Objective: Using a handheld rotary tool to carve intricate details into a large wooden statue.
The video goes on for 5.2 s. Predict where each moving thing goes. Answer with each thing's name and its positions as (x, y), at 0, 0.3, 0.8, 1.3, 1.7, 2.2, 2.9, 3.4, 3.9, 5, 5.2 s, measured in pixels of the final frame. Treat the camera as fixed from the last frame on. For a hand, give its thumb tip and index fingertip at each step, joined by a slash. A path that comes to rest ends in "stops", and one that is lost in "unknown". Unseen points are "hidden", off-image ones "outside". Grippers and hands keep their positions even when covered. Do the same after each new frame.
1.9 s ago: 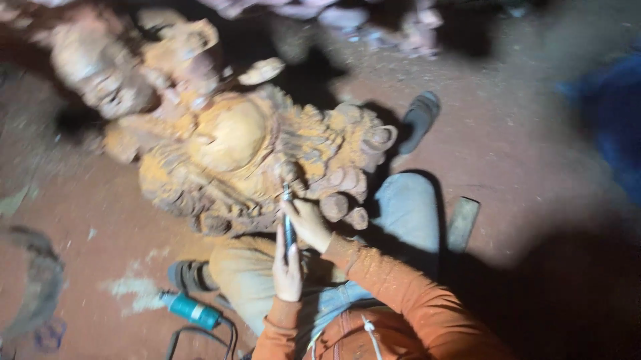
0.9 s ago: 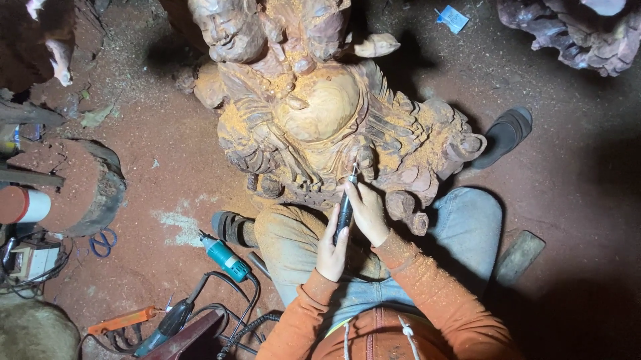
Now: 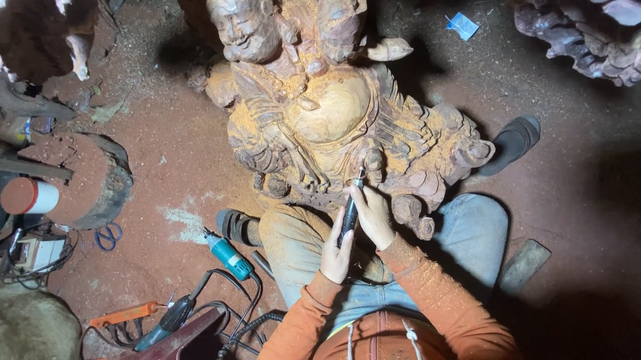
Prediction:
left hand: (351, 232)/(344, 207) (350, 233)/(343, 208) (350, 232)/(342, 208) (353, 242)/(347, 216) (353, 235)/(347, 209) (362, 227)/(355, 200) (353, 231)/(344, 206) stops
right hand: (352, 186)/(341, 192) (351, 187)/(342, 192) (350, 187)/(343, 194) (349, 199)/(349, 217) (346, 196)/(350, 211) (352, 183)/(346, 197) (348, 191)/(341, 200) (344, 196)/(342, 204) (340, 195)/(349, 210) stops

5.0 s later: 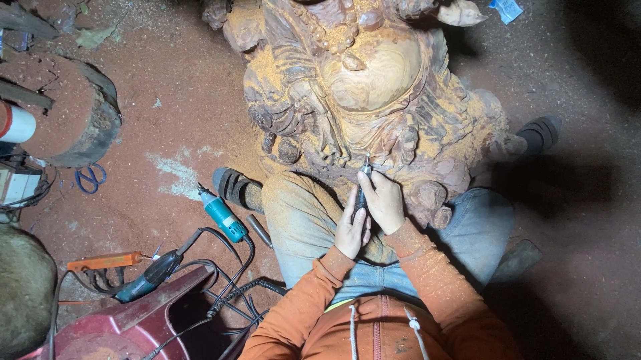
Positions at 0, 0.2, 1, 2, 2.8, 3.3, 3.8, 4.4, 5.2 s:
black handheld rotary carving tool: (362, 195) (364, 194) (367, 194) (369, 189) (370, 185) (364, 192) (363, 194) (359, 193) (355, 194)
left hand: (360, 208)/(354, 185) (362, 208)/(356, 184) (364, 208)/(359, 184) (367, 203)/(360, 178) (369, 199)/(362, 173) (363, 206)/(357, 182) (359, 209)/(355, 184) (357, 207)/(351, 183) (354, 205)/(347, 183)
right hand: (358, 173)/(365, 191) (361, 171)/(365, 188) (365, 170)/(367, 189) (366, 165)/(368, 182) (368, 160)/(371, 178) (360, 171)/(365, 187) (359, 174)/(365, 190) (353, 174)/(361, 191) (350, 173)/(357, 188)

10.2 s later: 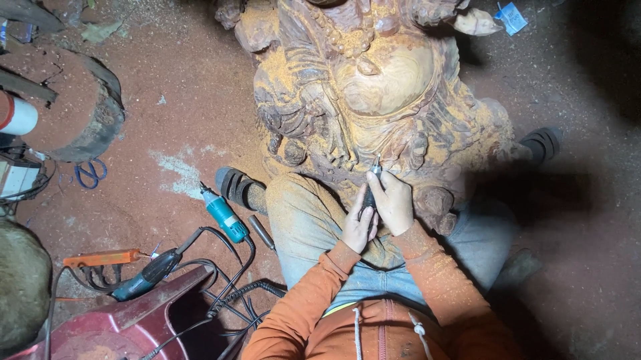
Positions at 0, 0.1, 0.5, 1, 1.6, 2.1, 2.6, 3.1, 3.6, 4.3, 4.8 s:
black handheld rotary carving tool: (370, 195) (370, 194) (368, 195) (376, 184) (369, 191) (362, 188) (371, 186) (372, 185) (364, 184) (367, 186) (360, 185)
left hand: (367, 207)/(362, 183) (367, 207)/(362, 184) (366, 207)/(360, 182) (373, 197)/(368, 171) (367, 205)/(360, 180) (361, 202)/(353, 180) (368, 202)/(362, 176) (369, 200)/(362, 175) (363, 198)/(355, 175) (364, 201)/(356, 177) (357, 201)/(350, 178)
right hand: (367, 174)/(371, 190) (369, 174)/(372, 189) (366, 173)/(370, 188) (376, 161)/(378, 176) (364, 171)/(370, 187) (354, 167)/(363, 186) (366, 165)/(373, 184) (368, 161)/(375, 183) (359, 161)/(363, 179) (362, 163)/(371, 185) (353, 161)/(360, 183)

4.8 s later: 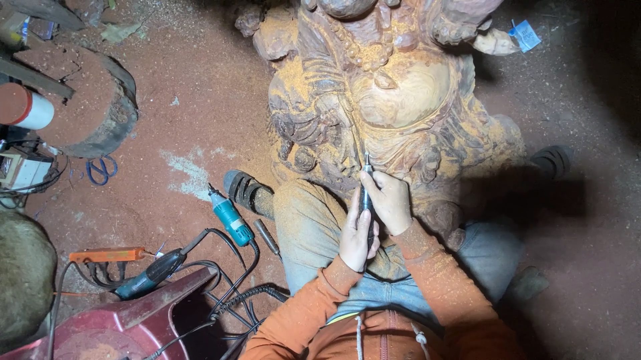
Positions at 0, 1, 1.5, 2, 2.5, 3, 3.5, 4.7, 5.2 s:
black handheld rotary carving tool: (366, 196) (372, 197) (380, 197) (368, 195) stops
left hand: (362, 211)/(355, 188) (370, 213)/(363, 188) (376, 212)/(370, 186) (365, 210)/(359, 187) (363, 209)/(357, 185) stops
right hand: (360, 173)/(367, 194) (368, 174)/(374, 195) (377, 173)/(382, 195) (364, 173)/(370, 194) (362, 172)/(367, 193) (361, 172)/(366, 192) (361, 173)/(367, 192) (362, 169)/(367, 190) (361, 167)/(368, 188)

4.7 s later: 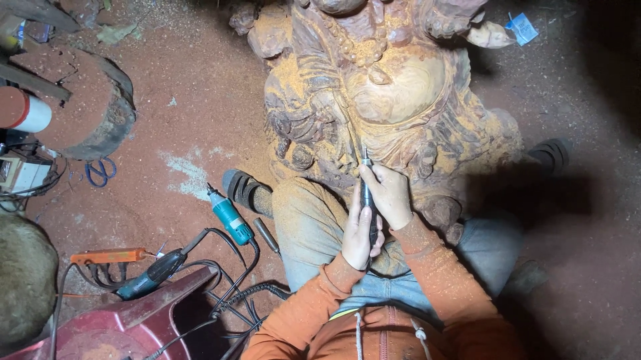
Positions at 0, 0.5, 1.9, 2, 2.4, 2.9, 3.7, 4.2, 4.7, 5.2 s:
black handheld rotary carving tool: (366, 191) (365, 191) (372, 196) (372, 197) (385, 189) (384, 191) (378, 198) stops
left hand: (363, 206)/(355, 182) (361, 203)/(353, 181) (369, 212)/(361, 188) (368, 212)/(360, 187) (380, 204)/(374, 179) (380, 206)/(373, 181) (375, 213)/(369, 190) stops
right hand: (360, 166)/(366, 188) (359, 165)/(366, 185) (368, 173)/(372, 191) (367, 173)/(371, 192) (384, 165)/(386, 184) (383, 168)/(386, 188) (375, 173)/(380, 193) stops

